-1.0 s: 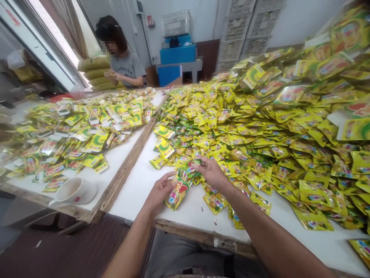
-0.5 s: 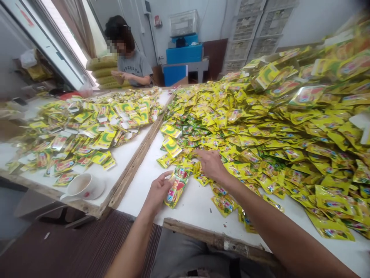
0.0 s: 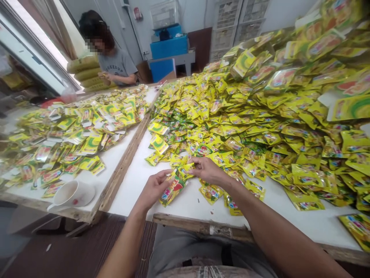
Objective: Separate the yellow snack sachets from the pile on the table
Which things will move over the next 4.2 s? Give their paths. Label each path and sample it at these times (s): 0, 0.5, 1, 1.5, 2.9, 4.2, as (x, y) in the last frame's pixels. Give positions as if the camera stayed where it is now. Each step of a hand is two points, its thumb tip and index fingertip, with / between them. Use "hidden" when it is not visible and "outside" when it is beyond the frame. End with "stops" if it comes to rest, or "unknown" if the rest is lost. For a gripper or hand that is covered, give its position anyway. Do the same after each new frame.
left hand: (175, 179)/(175, 171) (180, 180)/(179, 171) (177, 179)/(176, 170) (176, 178)/(177, 169) (124, 150)/(107, 144) (188, 161)/(180, 158)
right hand: (185, 173)/(187, 171) (186, 177)/(187, 173) (182, 170)/(185, 170) (183, 170)/(189, 173) (186, 169)/(181, 160) (190, 159)/(193, 155)

